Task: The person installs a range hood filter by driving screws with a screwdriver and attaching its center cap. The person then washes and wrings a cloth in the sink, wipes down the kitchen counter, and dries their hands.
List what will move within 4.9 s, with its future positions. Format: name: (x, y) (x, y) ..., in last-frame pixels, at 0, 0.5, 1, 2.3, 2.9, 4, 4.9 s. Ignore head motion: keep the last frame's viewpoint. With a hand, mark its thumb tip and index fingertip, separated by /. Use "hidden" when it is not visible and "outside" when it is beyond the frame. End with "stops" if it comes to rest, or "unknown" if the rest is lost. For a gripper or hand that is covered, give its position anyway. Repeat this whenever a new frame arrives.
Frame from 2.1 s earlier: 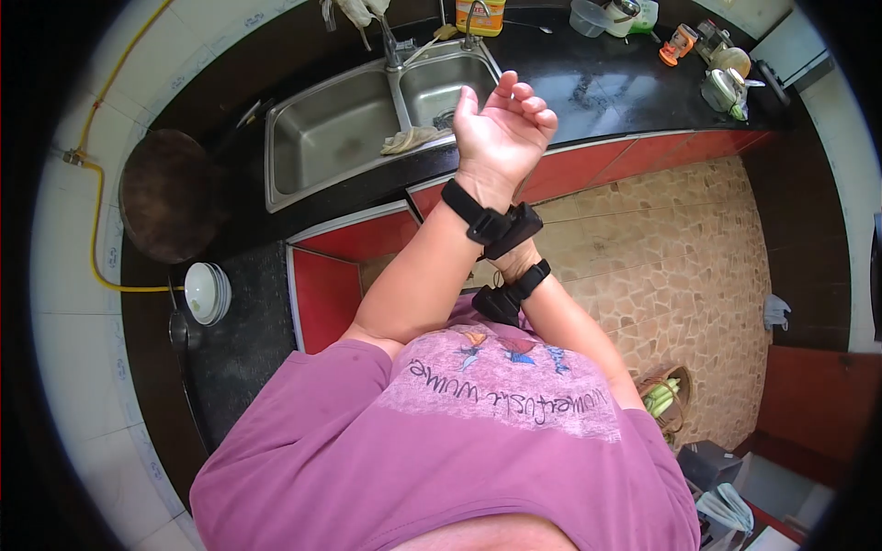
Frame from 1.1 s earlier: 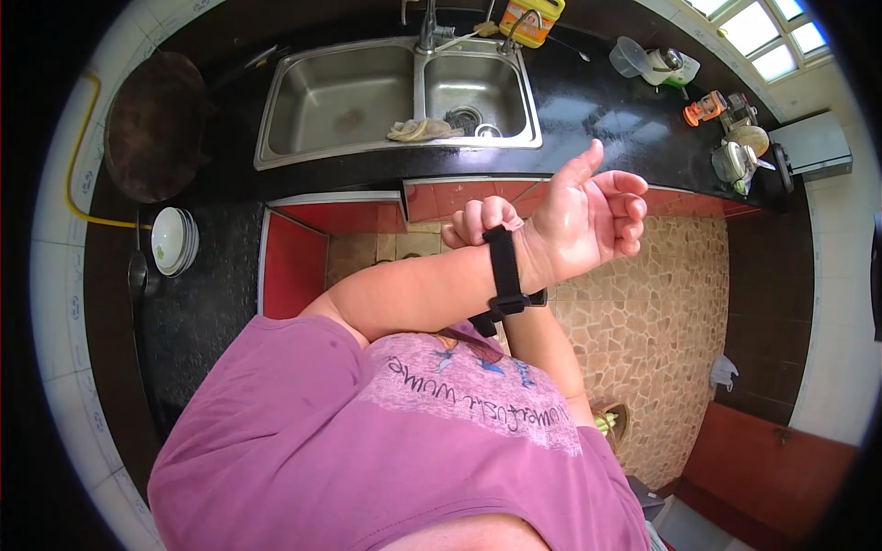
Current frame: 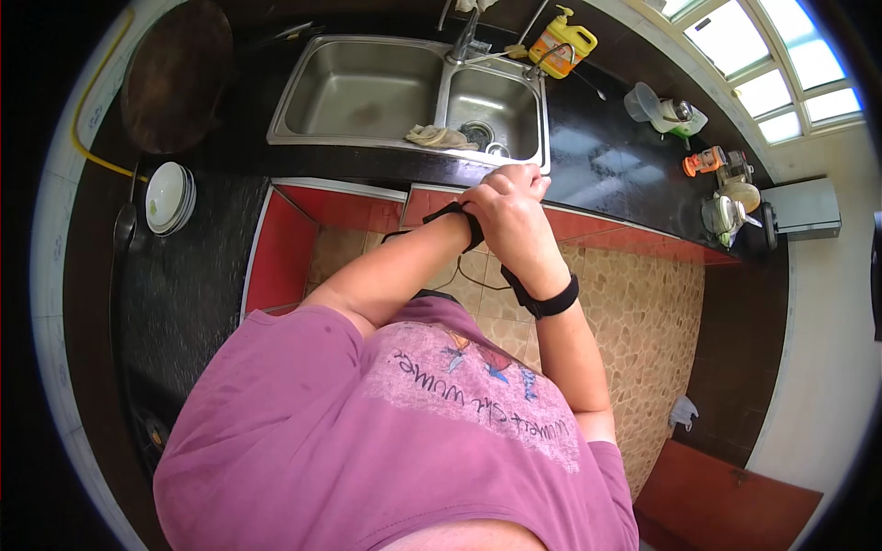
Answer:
left hand: (544, 188)/(532, 179) (536, 185)/(529, 195) (502, 108)/(521, 121) (571, 168)/(555, 162) (587, 154)/(575, 155) (552, 104)/(587, 122) (504, 88)/(522, 105)
right hand: (478, 201)/(473, 195) (476, 206)/(463, 195) (455, 231)/(487, 195) (482, 236)/(511, 213) (516, 218)/(553, 200) (516, 239)/(545, 209) (485, 227)/(502, 195)

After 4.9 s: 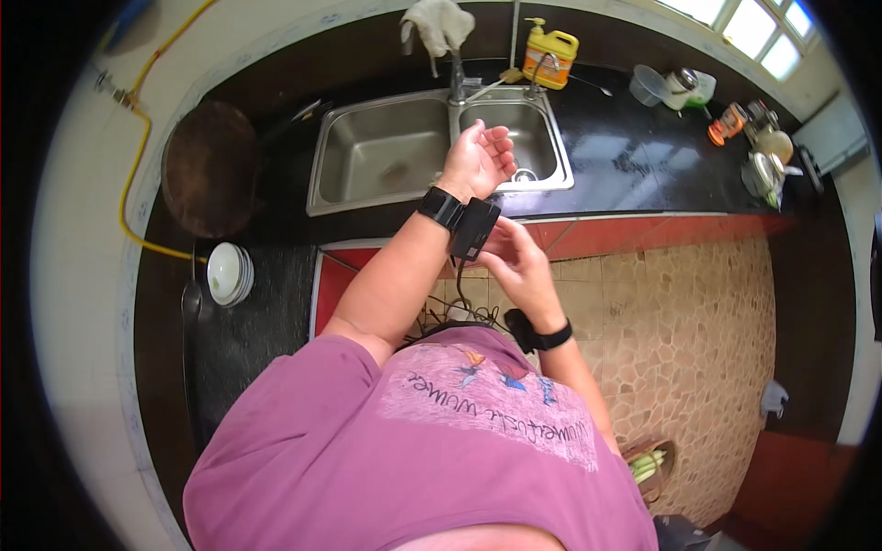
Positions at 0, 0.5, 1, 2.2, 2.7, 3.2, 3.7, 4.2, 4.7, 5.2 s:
left hand: (480, 119)/(501, 129) (318, 252)/(320, 253) (380, 124)/(387, 126) (738, 245)/(735, 252) (791, 301)/(787, 305) (824, 392)/(820, 395) (821, 428)/(818, 430) (804, 493)/(801, 495) (788, 522)/(785, 524) (780, 536)/(777, 537)
right hand: (491, 251)/(500, 218) (636, 369)/(642, 359) (646, 330)/(650, 317) (707, 429)/(708, 427) (766, 443)/(767, 440) (774, 495)/(771, 502) outside outside outside outside

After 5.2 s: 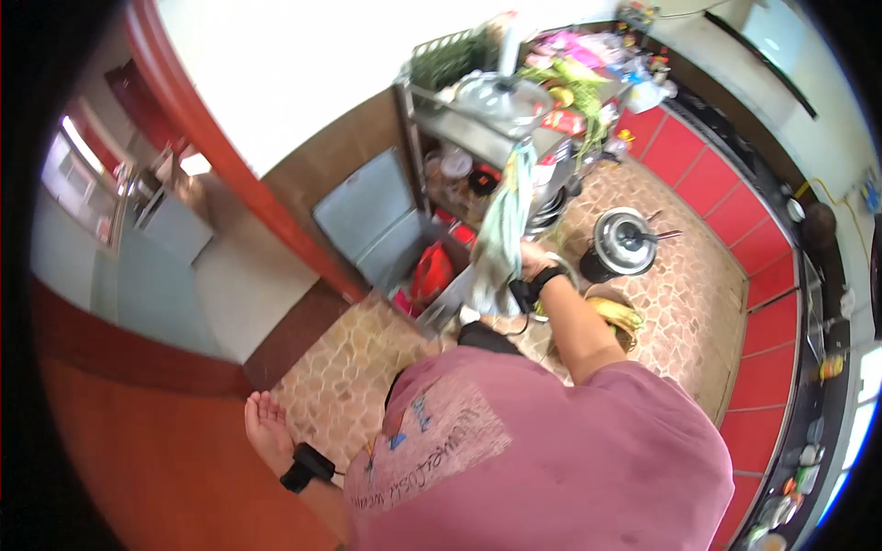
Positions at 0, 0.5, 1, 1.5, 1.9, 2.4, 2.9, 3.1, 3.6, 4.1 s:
light blue hand towel: (503, 231) (499, 212) (501, 190) (521, 188) (500, 198) (500, 209) (493, 208) (493, 208) (493, 208) hidden
left hand: (247, 397)/(254, 392) (378, 252)/(388, 258) (495, 176)/(510, 185) (523, 175)/(517, 172) (499, 187)/(498, 182) (509, 213)/(513, 210) (559, 246)/(556, 248) (605, 293)/(599, 296) (625, 331)/(617, 331) (702, 249)/(695, 254)
right hand: (495, 239)/(487, 236) (481, 223)/(470, 219) (506, 180)/(497, 188) (540, 163)/(534, 158) (513, 185)/(500, 185) (638, 306)/(633, 299) (723, 452)/(721, 448) (739, 469)/(736, 466) (778, 412)/(775, 410) (803, 334)/(801, 334)

